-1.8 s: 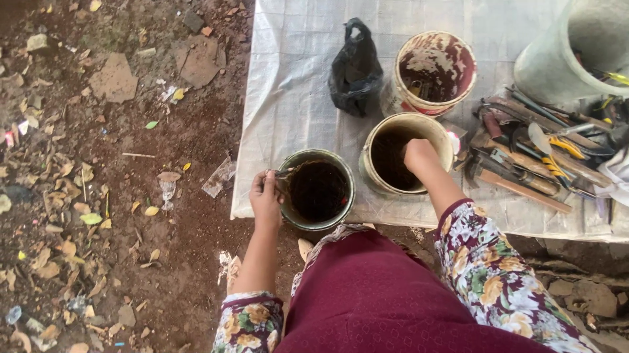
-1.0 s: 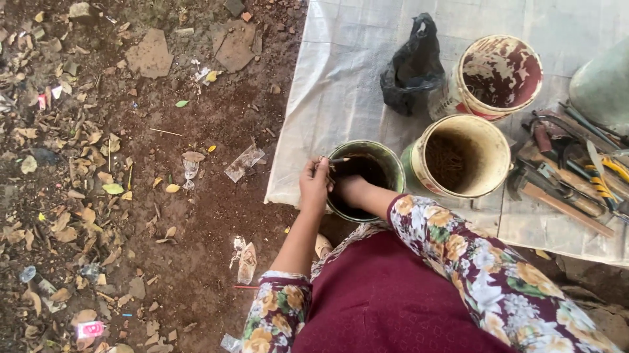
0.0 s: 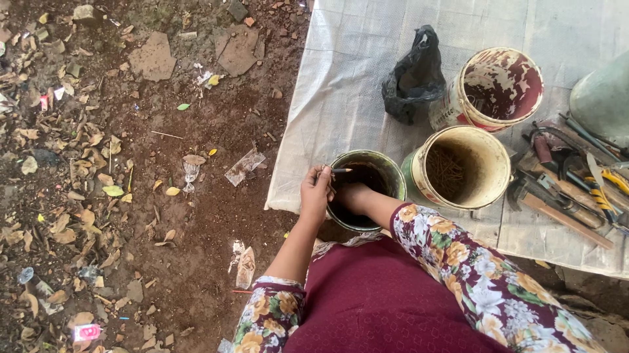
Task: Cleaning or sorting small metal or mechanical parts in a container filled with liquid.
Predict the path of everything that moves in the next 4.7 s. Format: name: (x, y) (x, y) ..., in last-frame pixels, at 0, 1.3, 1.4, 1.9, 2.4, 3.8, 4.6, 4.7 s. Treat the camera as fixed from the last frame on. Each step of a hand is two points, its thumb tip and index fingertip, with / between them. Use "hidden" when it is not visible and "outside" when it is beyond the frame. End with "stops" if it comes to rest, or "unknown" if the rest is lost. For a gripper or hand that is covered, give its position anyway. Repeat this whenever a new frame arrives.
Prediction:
few rusty nails: hidden hidden hidden (364, 180) (406, 172) hidden hidden hidden
right hand: (383, 221)/(381, 221) (343, 189)/(342, 191) (347, 180)/(343, 181) (380, 184)/(377, 180) (424, 178)/(422, 174) (435, 178)/(428, 164) (342, 192)/(339, 193) (339, 190)/(336, 191)

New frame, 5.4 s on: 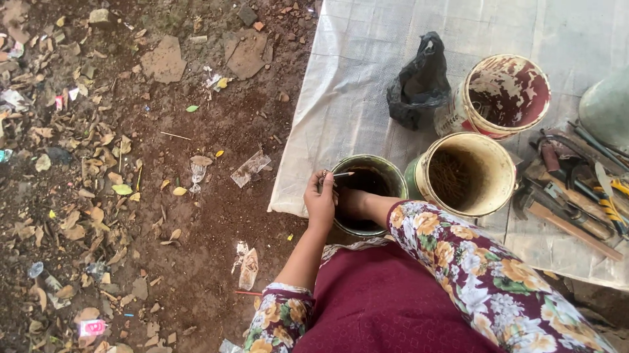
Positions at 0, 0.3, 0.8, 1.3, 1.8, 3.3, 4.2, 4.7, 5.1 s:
pencil stub and small metal parts bunch: (335, 176) (335, 177) (335, 177) (334, 176) (335, 175) (348, 174) stops
left hand: (330, 175)/(330, 174) (329, 174)/(330, 174) (330, 175)/(330, 174) (328, 173)/(330, 173) (329, 173)/(330, 173) (347, 172)/(341, 169) (345, 173)/(339, 170) stops
right hand: (374, 203)/(369, 204) (382, 212)/(377, 212) (355, 205)/(349, 206) (345, 194)/(339, 195) (387, 190)/(383, 185) (457, 158)/(451, 153) (466, 159)/(469, 152) (371, 194)/(363, 189) (357, 201)/(358, 202)

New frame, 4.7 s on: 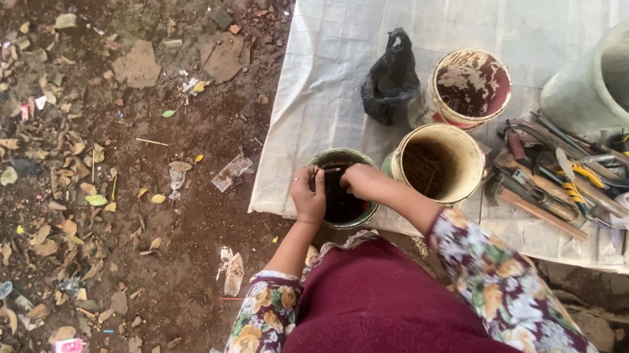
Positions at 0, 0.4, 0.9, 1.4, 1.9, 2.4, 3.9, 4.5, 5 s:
pencil stub and small metal parts bunch: (323, 173) (321, 175) (319, 173) (319, 172) (317, 171) (310, 170) (314, 170) (317, 168) (322, 173)
long rusty nail: hidden hidden (368, 188) (456, 164) (462, 162) hidden hidden hidden hidden
left hand: (321, 172)/(316, 169) (319, 174)/(315, 171) (317, 173)/(312, 170) (316, 172)/(310, 168) (316, 171)/(310, 169) (309, 166)/(307, 167) (313, 167)/(309, 164) (314, 165)/(307, 161) (320, 171)/(316, 168)
right hand: (348, 189)/(341, 185) (337, 198)/(339, 200) (383, 194)/(382, 194) (466, 174)/(463, 178) (453, 169)/(460, 160) (396, 181)/(399, 168) (332, 191)/(327, 182) (338, 190)/(334, 190) (321, 193)/(316, 188)

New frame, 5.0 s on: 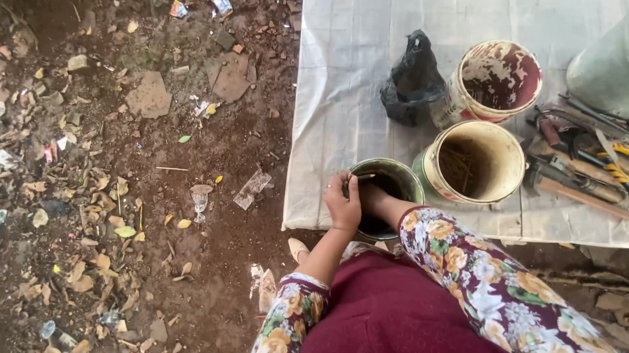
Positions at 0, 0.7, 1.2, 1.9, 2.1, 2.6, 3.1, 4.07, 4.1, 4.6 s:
pencil stub and small metal parts bunch: (356, 179) (353, 177) (351, 172) (356, 172) (354, 174) (367, 183) (372, 185) (370, 190) stops
brass padlock: hidden hidden (387, 181) (418, 169) (420, 170) (423, 167) (412, 179) (430, 182) stops
left hand: (354, 177)/(349, 175) (351, 175)/(347, 173) (349, 170)/(342, 168) (355, 167)/(349, 167) (350, 170)/(350, 171) (359, 175)/(361, 177) (363, 176)/(371, 180) stops
right hand: (349, 197)/(343, 193) (349, 191)/(348, 190) (395, 180)/(386, 179) (410, 183)/(402, 162) (412, 181)/(400, 158) (420, 172)/(401, 151) (402, 188)/(390, 177) (430, 195)/(409, 163) (428, 194)/(408, 164) (425, 193)/(416, 176)

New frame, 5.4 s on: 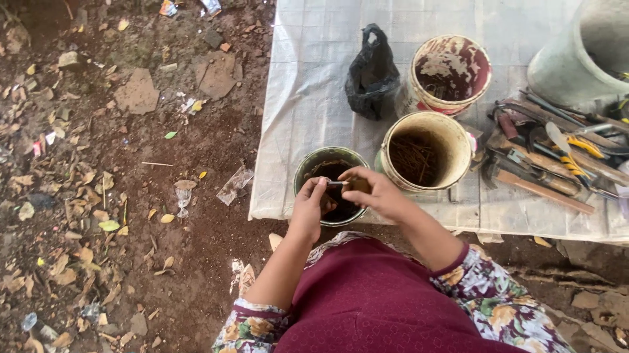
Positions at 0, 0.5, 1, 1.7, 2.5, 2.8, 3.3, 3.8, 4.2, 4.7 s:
pencil stub and small metal parts bunch: (332, 184) (339, 183) (340, 177) (341, 176) (331, 171) (319, 166) (307, 173) (295, 174) stops
brass padlock: (358, 185) (376, 180) (471, 171) (465, 185) (466, 195) stops
left hand: (322, 180)/(328, 182) (329, 177)/(333, 179) (334, 172)/(337, 176) (334, 171)/(337, 176) (322, 167)/(325, 170) (313, 162)/(311, 162) (303, 169)/(301, 169) (287, 170)/(292, 170) (293, 170)/(292, 169) (295, 172)/(294, 172)
right hand: (346, 194)/(341, 181) (360, 181)/(359, 179) (461, 170)/(466, 161) (463, 179)/(467, 174) (483, 175)/(484, 162) (383, 169)/(380, 162) (325, 203)/(324, 203) (333, 209)/(333, 209) (341, 192)/(344, 194) (355, 205)/(354, 203)

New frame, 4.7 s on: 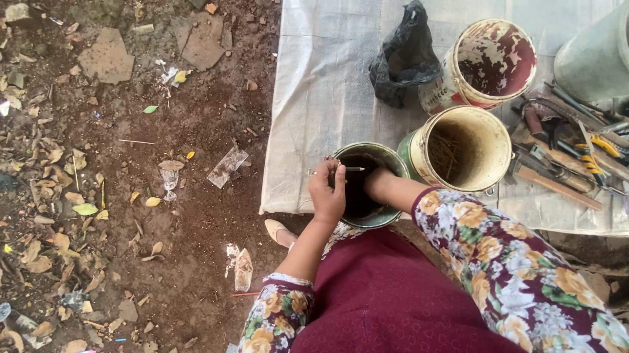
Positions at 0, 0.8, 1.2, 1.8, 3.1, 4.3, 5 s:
pencil stub and small metal parts bunch: (345, 170) (344, 167) (343, 164) (357, 168) (340, 170) (329, 167) (326, 163)
thin dark green stick: hidden (380, 179) (406, 165) (372, 157) (333, 184) (318, 179) (319, 176)
left hand: (342, 166)/(339, 166) (341, 164)/(338, 164) (339, 160)/(336, 160) (353, 162)/(351, 164) (323, 158)/(337, 160) (313, 154)/(325, 159) (312, 154)/(324, 158)
right hand: (378, 196)/(375, 193) (397, 176)/(387, 166) (429, 172)/(421, 162) (387, 166)/(377, 158) (395, 156)/(392, 142) (356, 197)/(353, 195) (373, 201)/(369, 200)

